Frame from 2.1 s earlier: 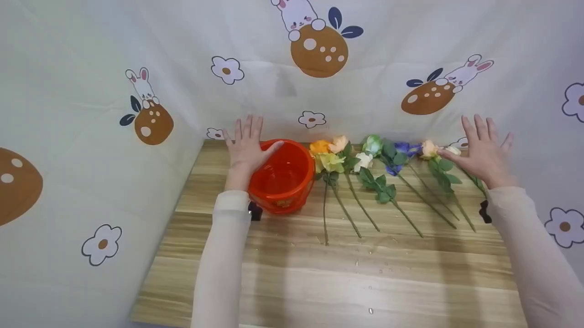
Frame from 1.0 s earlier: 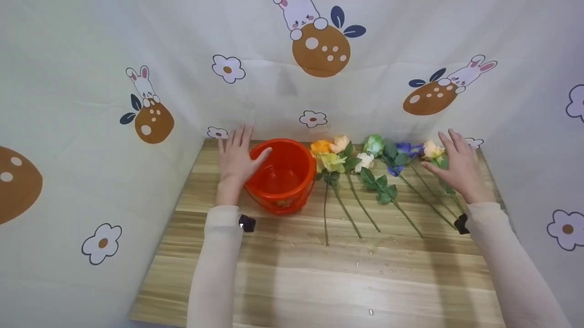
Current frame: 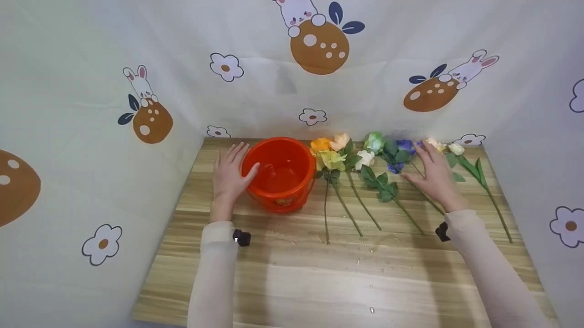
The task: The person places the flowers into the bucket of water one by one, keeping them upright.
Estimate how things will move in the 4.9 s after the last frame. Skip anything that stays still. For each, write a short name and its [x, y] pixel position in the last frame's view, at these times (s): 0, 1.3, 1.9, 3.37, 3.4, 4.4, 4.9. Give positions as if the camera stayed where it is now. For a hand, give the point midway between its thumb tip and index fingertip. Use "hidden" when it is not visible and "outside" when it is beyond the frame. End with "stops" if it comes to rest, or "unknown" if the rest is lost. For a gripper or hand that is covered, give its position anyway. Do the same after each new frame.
left hand: [250, 156] [246, 169] stops
right hand: [405, 162] [377, 172] [361, 178] [329, 184] stops

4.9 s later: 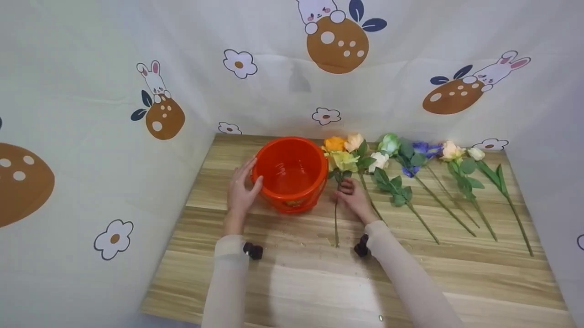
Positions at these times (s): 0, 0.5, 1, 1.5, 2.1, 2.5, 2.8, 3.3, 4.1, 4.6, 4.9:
yellow flower: [343, 163] [343, 163] [343, 163] [343, 163] [343, 163] [346, 160] [347, 159] [354, 154] [359, 129] [362, 111] [361, 103]
right hand: [337, 188] [335, 189] [333, 188] [333, 187] [336, 187] [338, 187] [338, 186] [342, 182] [348, 159] [349, 143] [347, 137]

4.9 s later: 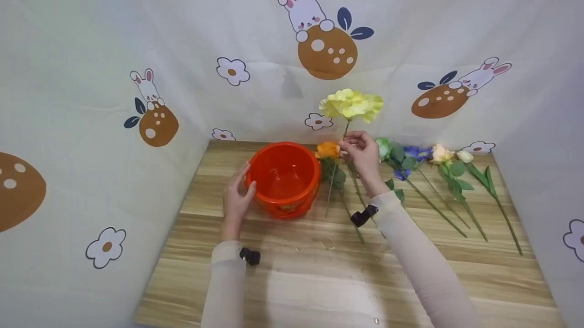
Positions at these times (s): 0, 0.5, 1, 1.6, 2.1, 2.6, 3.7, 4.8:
yellow flower: [351, 108] [344, 99] [338, 93] [331, 105] [317, 117] [292, 123] [285, 129] [285, 129]
right hand: [339, 141] [330, 133] [322, 127] [316, 135] [305, 145] [291, 153] [290, 159] [341, 177]

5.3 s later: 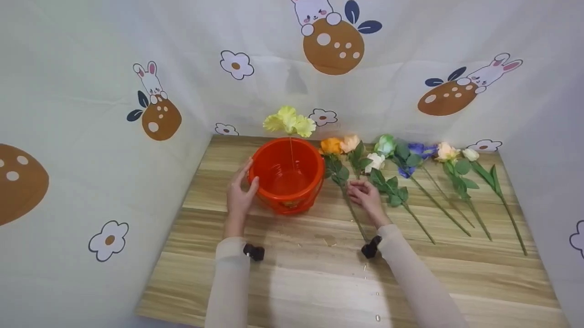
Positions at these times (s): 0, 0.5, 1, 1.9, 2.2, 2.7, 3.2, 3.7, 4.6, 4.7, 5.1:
orange rose: [339, 171] [339, 171] [339, 172] [336, 172] [339, 165] [345, 155] [343, 155] [354, 142] [394, 131] [398, 127] [405, 116]
right hand: [347, 188] [343, 196] [341, 197] [342, 196] [344, 192] [348, 184] [347, 179] [346, 173] [366, 158] [369, 154] [373, 143]

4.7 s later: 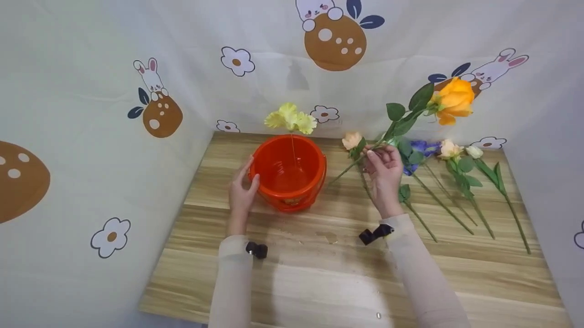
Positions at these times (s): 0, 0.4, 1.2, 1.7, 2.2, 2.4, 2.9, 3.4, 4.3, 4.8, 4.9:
orange rose: [401, 124] [407, 113] [372, 100] [349, 108] [310, 120] [304, 120] [297, 125] [294, 127] stops
right hand: [371, 152] [375, 140] [346, 132] [324, 141] [301, 154] [298, 155] [294, 158] [292, 161] [291, 160] [297, 153] [297, 153]

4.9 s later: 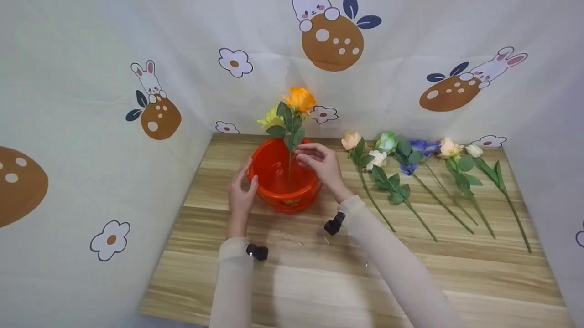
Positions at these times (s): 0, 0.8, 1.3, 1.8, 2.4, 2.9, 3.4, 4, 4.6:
right hand: [296, 154] [327, 154] [346, 160] [359, 169] [361, 175] [361, 179] [359, 180] stops

